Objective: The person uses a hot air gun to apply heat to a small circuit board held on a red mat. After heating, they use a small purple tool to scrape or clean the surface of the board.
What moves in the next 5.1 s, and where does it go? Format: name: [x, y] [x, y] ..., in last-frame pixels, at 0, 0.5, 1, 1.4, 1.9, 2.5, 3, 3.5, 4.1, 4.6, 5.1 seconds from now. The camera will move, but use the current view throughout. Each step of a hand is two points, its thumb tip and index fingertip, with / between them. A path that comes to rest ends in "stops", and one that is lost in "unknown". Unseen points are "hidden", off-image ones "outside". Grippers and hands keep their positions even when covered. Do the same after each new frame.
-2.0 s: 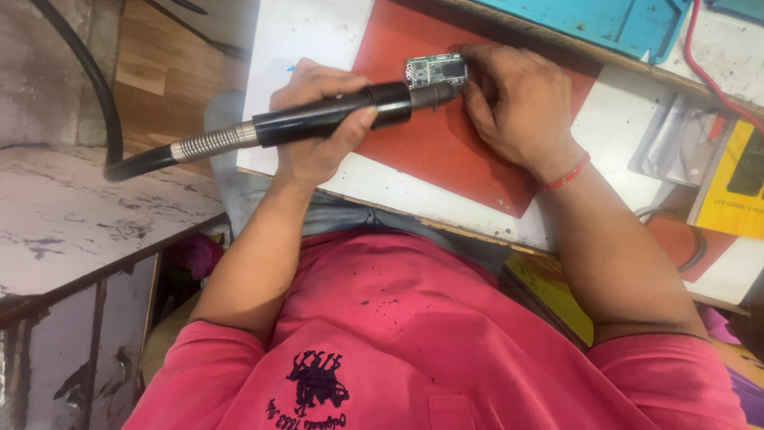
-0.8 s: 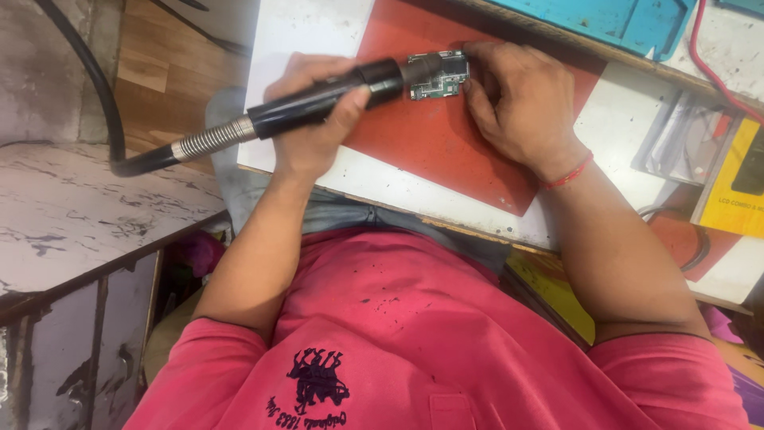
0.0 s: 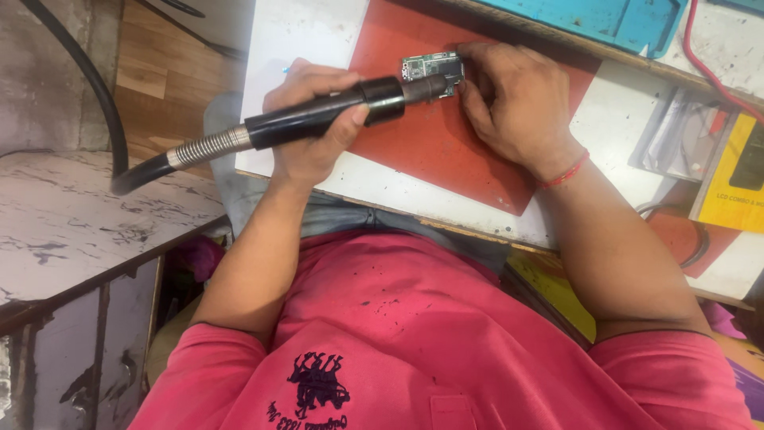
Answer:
black hot air gun: [325, 115] [327, 117] [323, 112] [326, 118] [328, 112] [321, 112] [318, 115] [322, 118] [315, 95] [318, 97] [313, 103]
left hand: [367, 112]/[354, 83] [368, 113]/[356, 86] [363, 105]/[350, 82] [369, 115]/[357, 88] [368, 106]/[355, 84] [356, 106]/[346, 89] [356, 106]/[343, 89] [366, 114]/[353, 90] [348, 83]/[336, 61] [352, 85]/[339, 65] [347, 92]/[335, 70]

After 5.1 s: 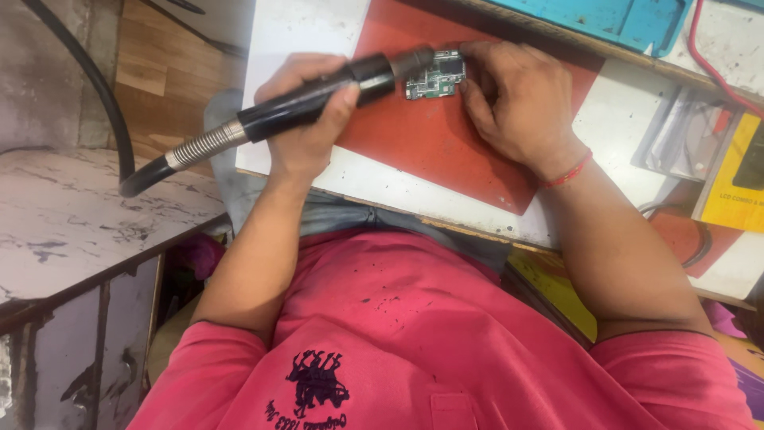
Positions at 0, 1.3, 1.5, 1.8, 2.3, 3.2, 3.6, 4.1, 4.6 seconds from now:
black hot air gun: [318, 100] [327, 111] [316, 97] [327, 108] [327, 113] [315, 98] [327, 110] [328, 109] [325, 98]
left hand: [352, 89]/[340, 68] [367, 104]/[355, 83] [349, 85]/[338, 66] [364, 102]/[353, 83] [367, 106]/[355, 85] [349, 83]/[337, 67] [365, 101]/[353, 85] [367, 104]/[354, 81] [365, 87]/[349, 69]

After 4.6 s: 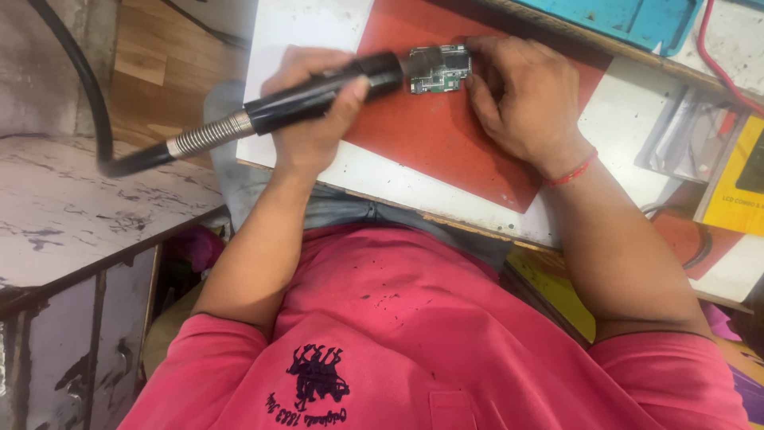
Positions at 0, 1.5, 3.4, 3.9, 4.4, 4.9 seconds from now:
black hot air gun: [323, 94] [335, 106] hidden hidden hidden hidden
small green circuit board: [439, 68] [440, 71] [430, 94] stops
purple toothbrush: hidden hidden outside outside [439, 36] [488, 100]
right hand: [475, 78]/[470, 50] [473, 81]/[469, 48] [452, 214]/[480, 186] [445, 212]/[465, 190] [457, 170]/[477, 138] [495, 144]/[504, 98]

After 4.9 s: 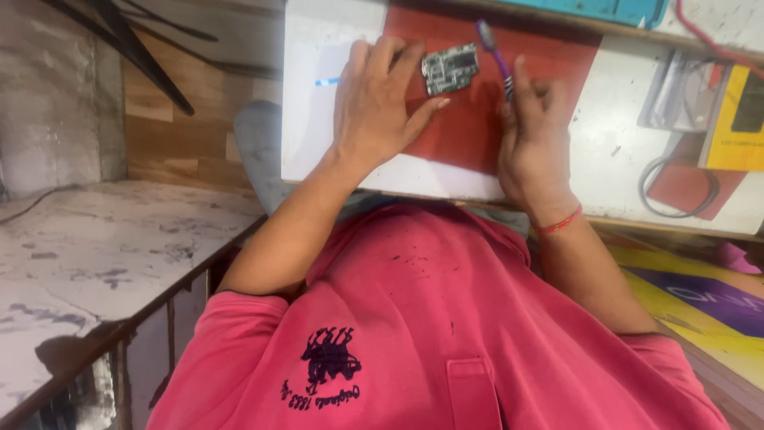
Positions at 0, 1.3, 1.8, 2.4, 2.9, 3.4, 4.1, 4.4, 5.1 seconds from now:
small green circuit board: [449, 69] [451, 56] [453, 54] [450, 56] [453, 54] [454, 54] [454, 54] [460, 43] [450, 52]
purple toothbrush: [503, 67] [479, 48] [472, 51] [472, 57] [450, 81] [477, 58] [484, 59] [488, 36] [476, 71]
left hand: [446, 101]/[425, 52] [440, 97]/[423, 55] [443, 95]/[423, 49] [440, 94]/[420, 28] [442, 93]/[421, 33] [443, 93]/[422, 55] [444, 90]/[422, 53] [450, 82]/[429, 39] [444, 93]/[425, 52]
right hand: [512, 109]/[516, 62] [505, 126]/[482, 78] [504, 103]/[474, 66] [499, 113]/[468, 74] [500, 109]/[471, 70] [503, 111]/[481, 72] [502, 119]/[480, 77] [516, 104]/[489, 66] [508, 116]/[487, 75]

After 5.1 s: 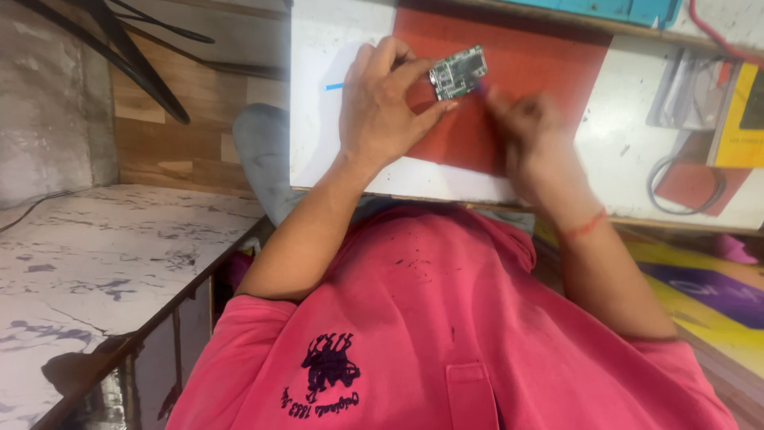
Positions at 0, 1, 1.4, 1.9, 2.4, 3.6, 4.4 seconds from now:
purple toothbrush: [482, 87] [484, 88] [460, 95] [481, 58] [466, 83] [478, 82] [470, 67]
left hand: [450, 109]/[432, 69] [450, 102]/[432, 64] [450, 105]/[430, 66] [451, 103]/[428, 50] [453, 103]/[434, 51] [453, 102]/[437, 64] [453, 103]/[437, 64]
right hand: [514, 130]/[493, 90] [513, 130]/[489, 92] [514, 118]/[480, 86] [516, 106]/[480, 84] [519, 100]/[484, 80] [502, 133]/[485, 93] [498, 131]/[481, 90]

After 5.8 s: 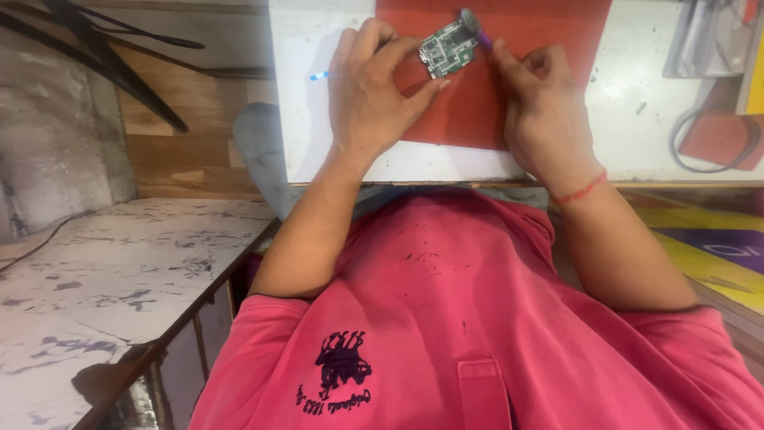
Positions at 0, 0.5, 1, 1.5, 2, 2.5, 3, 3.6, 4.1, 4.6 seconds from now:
purple toothbrush: [485, 41] [483, 58] [482, 29] [464, 74] [476, 48] [475, 41] [462, 58] [472, 48] [477, 39] [472, 45]
right hand: [509, 108]/[477, 67] [511, 107]/[489, 66] [507, 99]/[488, 55] [504, 115]/[471, 75] [502, 107]/[471, 67] [500, 102]/[473, 61] [496, 102]/[473, 64] [496, 97]/[473, 63] [506, 101]/[478, 57] [504, 106]/[472, 63]

